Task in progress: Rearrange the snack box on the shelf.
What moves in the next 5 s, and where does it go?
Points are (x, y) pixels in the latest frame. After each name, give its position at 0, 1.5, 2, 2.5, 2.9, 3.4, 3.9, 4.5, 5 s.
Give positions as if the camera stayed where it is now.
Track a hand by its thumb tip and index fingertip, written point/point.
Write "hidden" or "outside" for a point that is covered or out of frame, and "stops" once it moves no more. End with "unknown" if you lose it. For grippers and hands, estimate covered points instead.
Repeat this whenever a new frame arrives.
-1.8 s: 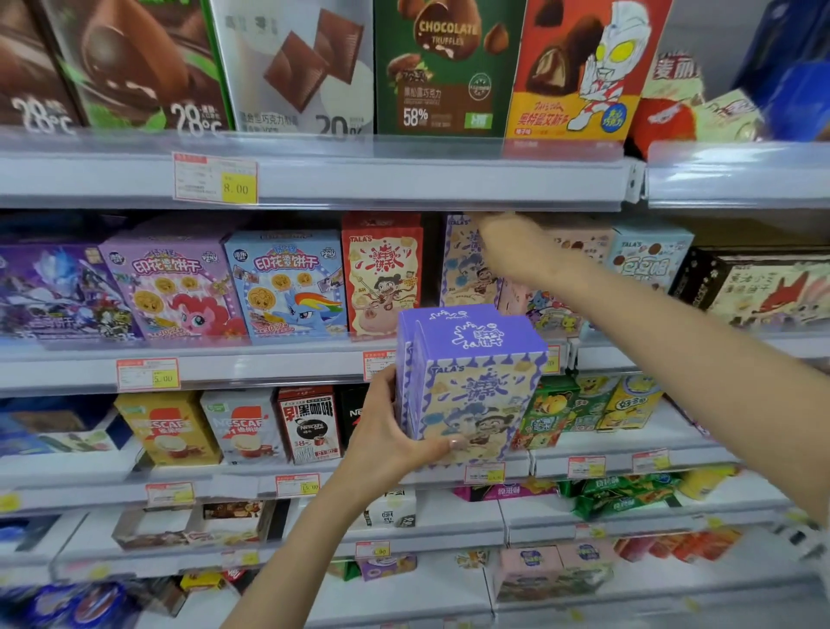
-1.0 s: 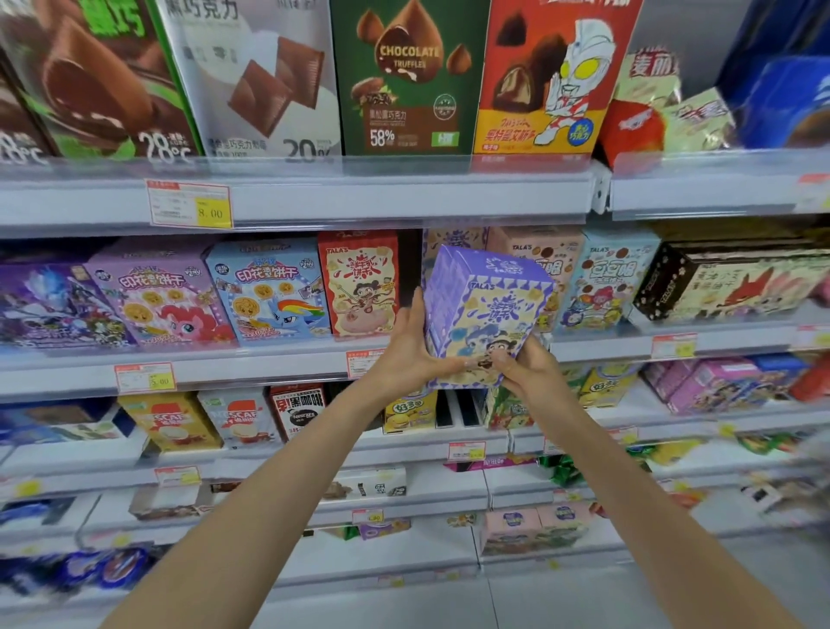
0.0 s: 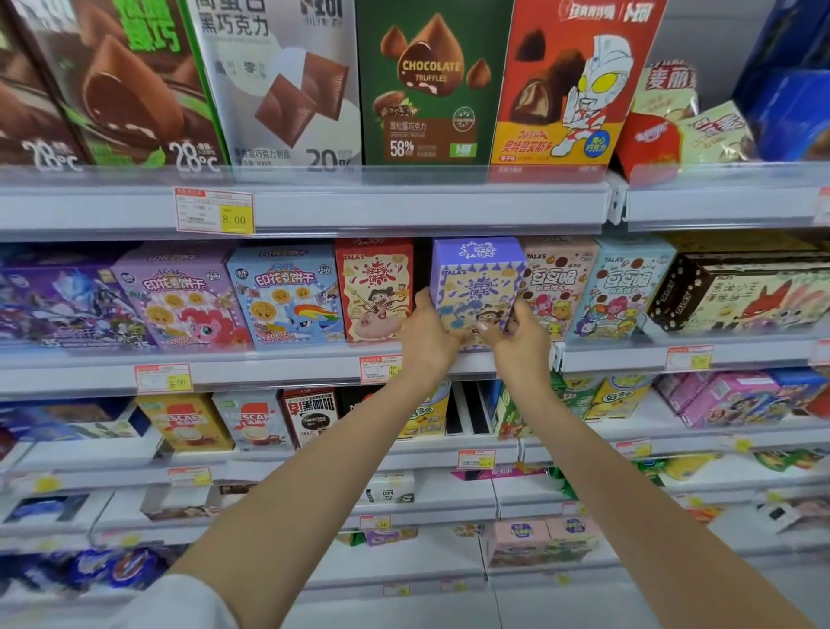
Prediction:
white chocolate cake box: (386, 488) (386, 488) (386, 488) (386, 488) (386, 488) (386, 488) (386, 488) (386, 488) (364, 499)
left hand: (470, 335)/(436, 300) (463, 303)/(430, 282) (460, 319)/(430, 296) (465, 320)/(435, 298) (450, 373)/(443, 334) (415, 469)/(422, 441) (421, 543)/(431, 531) (330, 584)/(340, 551) (342, 502)/(335, 473)
right hand: (480, 325)/(492, 300) (487, 327)/(507, 289) (495, 353)/(500, 316) (499, 359)/(498, 328) (492, 371)/(487, 342) (450, 433)/(439, 406) (475, 508)/(462, 490) (413, 520)/(404, 506) (402, 483)/(409, 463)

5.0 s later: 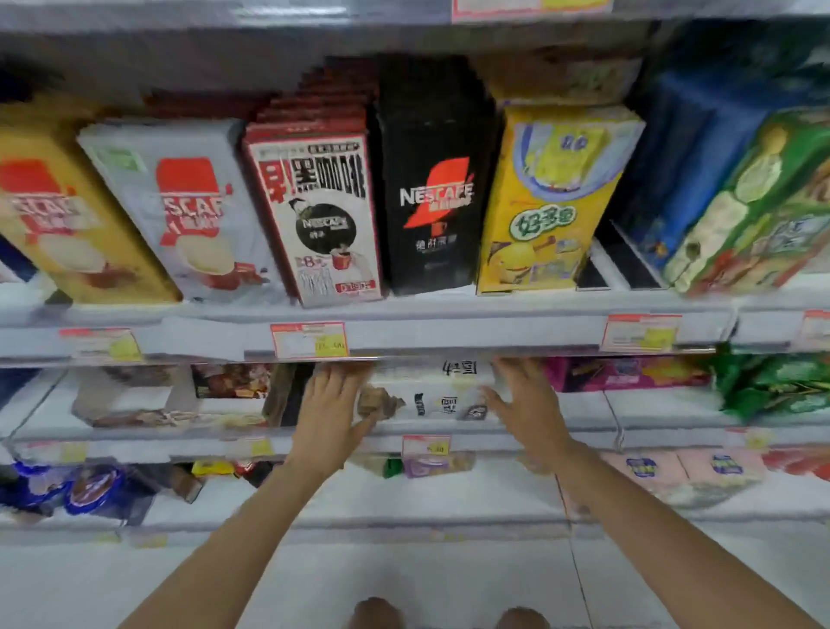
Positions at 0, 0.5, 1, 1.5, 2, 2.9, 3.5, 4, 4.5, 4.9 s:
white chocolate cake box: (428, 393) (420, 417) (418, 417) (412, 529) (429, 495) (412, 405) (423, 411) (430, 406) stops
white chocolate cake box: hidden (404, 378) (404, 378) (404, 378) (404, 378) (404, 378) (404, 378) (423, 362) (421, 346) (421, 346)
left hand: (377, 411)/(366, 367) (384, 389)/(363, 366) (392, 398)/(360, 369) (395, 459)/(401, 445) (387, 441)/(383, 416) (368, 393)/(337, 334) (328, 373)/(331, 367) (351, 373)/(353, 347) (387, 405)/(339, 357) (396, 412)/(392, 390)
right hand: (476, 385)/(483, 358) (467, 382)/(473, 355) (461, 389)/(472, 356) (475, 403)/(460, 390) (474, 481)/(448, 439) (463, 415)/(477, 369) (495, 377)/(499, 356) (507, 340)/(490, 354) (496, 356)/(497, 337) (466, 397)/(463, 377)

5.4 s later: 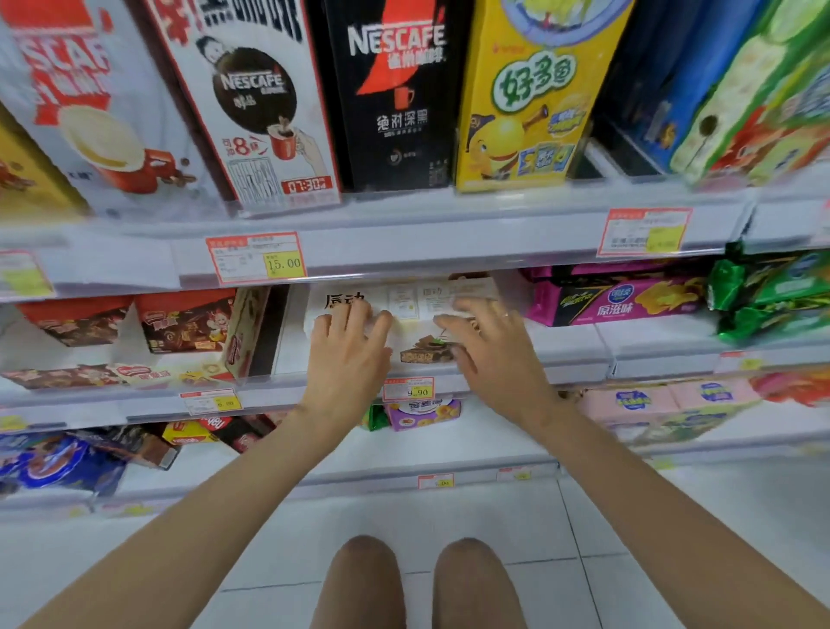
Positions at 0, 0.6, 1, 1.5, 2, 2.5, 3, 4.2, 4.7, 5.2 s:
left hand: (373, 354)/(373, 325) outside unknown
right hand: (464, 352)/(446, 320) outside unknown

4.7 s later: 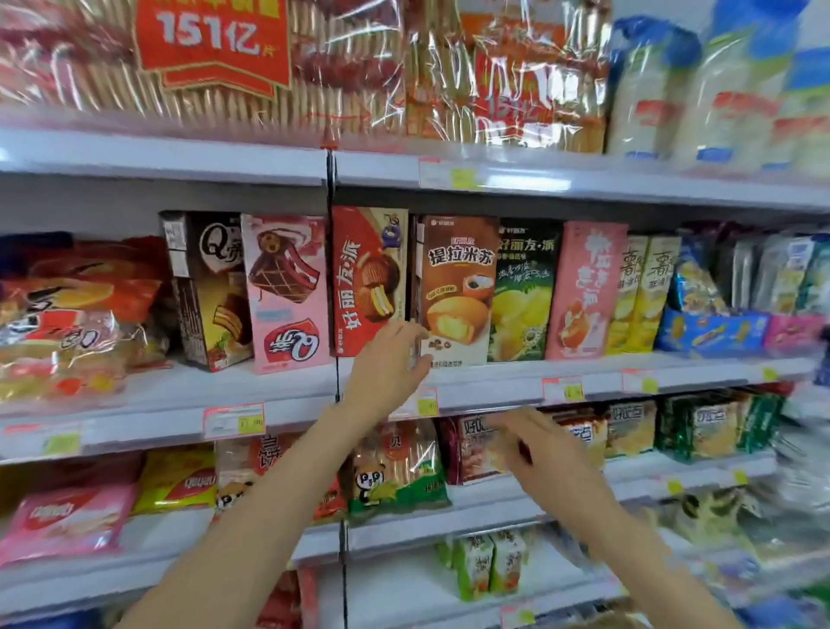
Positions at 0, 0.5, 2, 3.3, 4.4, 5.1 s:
brown tiramisu cake box: (456, 292) (456, 294) (435, 281) stops
pink Q cake box: (287, 293) (287, 293) (287, 275) (326, 291) (140, 313) (169, 298)
pink Q cake box: hidden hidden (270, 231) (270, 231) (282, 283) (286, 281)
brown and gold Q mocha cake box: (207, 291) (207, 291) (207, 291) (190, 291) (137, 248) (137, 248)
left hand: (429, 350)/(424, 332) (438, 328)/(411, 299) (253, 324)/(245, 265) (201, 280)/(155, 270) (124, 316)/(122, 324) (183, 304)/(132, 288)
right hand: (499, 443)/(482, 422) (477, 314)/(485, 302) (344, 285)/(353, 248) (333, 307)/(353, 255) (279, 271)/(282, 219) (283, 260)/(276, 210)

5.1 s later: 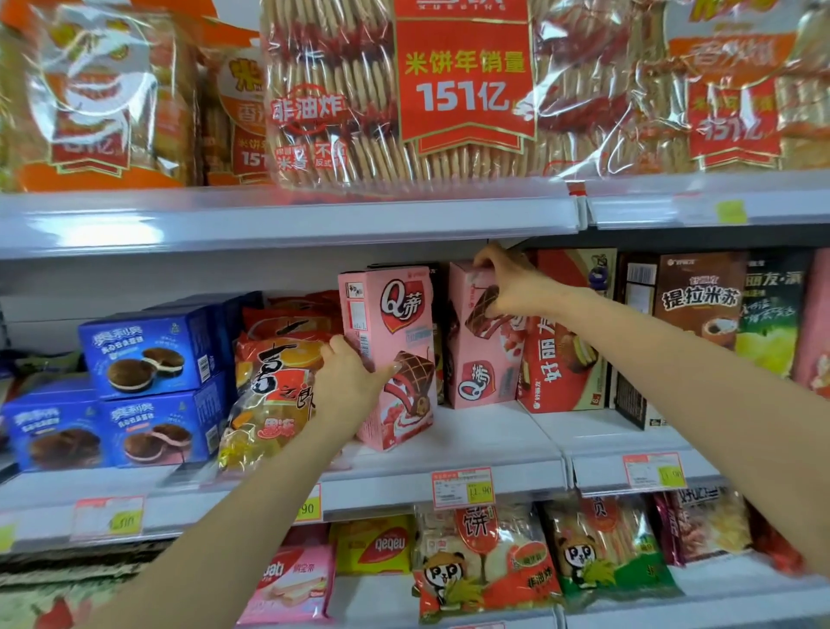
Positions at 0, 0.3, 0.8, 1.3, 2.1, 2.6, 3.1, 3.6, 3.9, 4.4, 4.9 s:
pink Q cake box: (389, 357) (391, 357) (392, 354) (392, 354) (392, 357) (387, 355) (377, 347) (437, 347) (486, 346) (488, 337) (486, 337)
pink Q cake box: (485, 333) (485, 334) (514, 338) (539, 405) (486, 330) (483, 346) (479, 330) (496, 321) hidden hidden hidden
brown and gold Q mocha cake box: (437, 324) (437, 324) (437, 324) (437, 324) (437, 324) (437, 324) (437, 324) (437, 324) (437, 324) (408, 336) (405, 336)
left hand: (399, 361)/(348, 346) (393, 367)/(371, 356) (480, 410)/(483, 430) (521, 411)/(502, 405) (398, 364)/(339, 337) (389, 363)/(348, 346) (377, 363)/(341, 345) (435, 355)/(400, 341) (483, 350)/(454, 338) (397, 323)/(354, 304) (410, 328)/(384, 314)
right hand: (487, 312)/(476, 260) (479, 307)/(465, 266) (525, 339)/(543, 253) (610, 396)/(614, 362) (495, 319)/(529, 283) (494, 405)/(499, 369) (467, 426)/(482, 365) (506, 370)/(510, 344) (506, 397)/(503, 359) (494, 429)/(495, 371) (489, 388)/(491, 362)

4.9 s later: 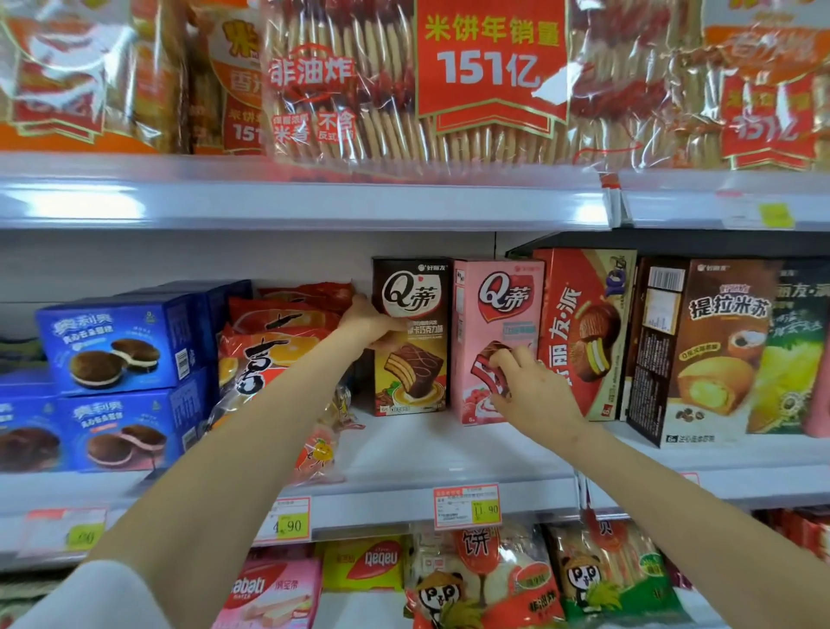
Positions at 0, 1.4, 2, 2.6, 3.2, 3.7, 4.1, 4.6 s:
brown and gold Q mocha cake box: (411, 336) (403, 354) (566, 356) (566, 354) (577, 360) (593, 358) stops
brown and red Q chocolate cake box: hidden hidden (408, 325) (408, 327) (395, 332) (386, 369) (453, 363) (382, 326)
left hand: (413, 326)/(383, 309) (381, 300)/(353, 308) (418, 330)/(377, 297) (419, 322)/(357, 301) (429, 293)/(371, 302) (454, 377)/(450, 299) (383, 375)/(323, 350) (393, 333)/(333, 326)
right hand: (495, 394)/(498, 366) (428, 384)/(435, 334) (570, 393)/(588, 347) (586, 386)/(613, 341) (558, 380)/(566, 330) (462, 396)/(468, 300) (494, 395)/(512, 370) (463, 413)/(469, 369)

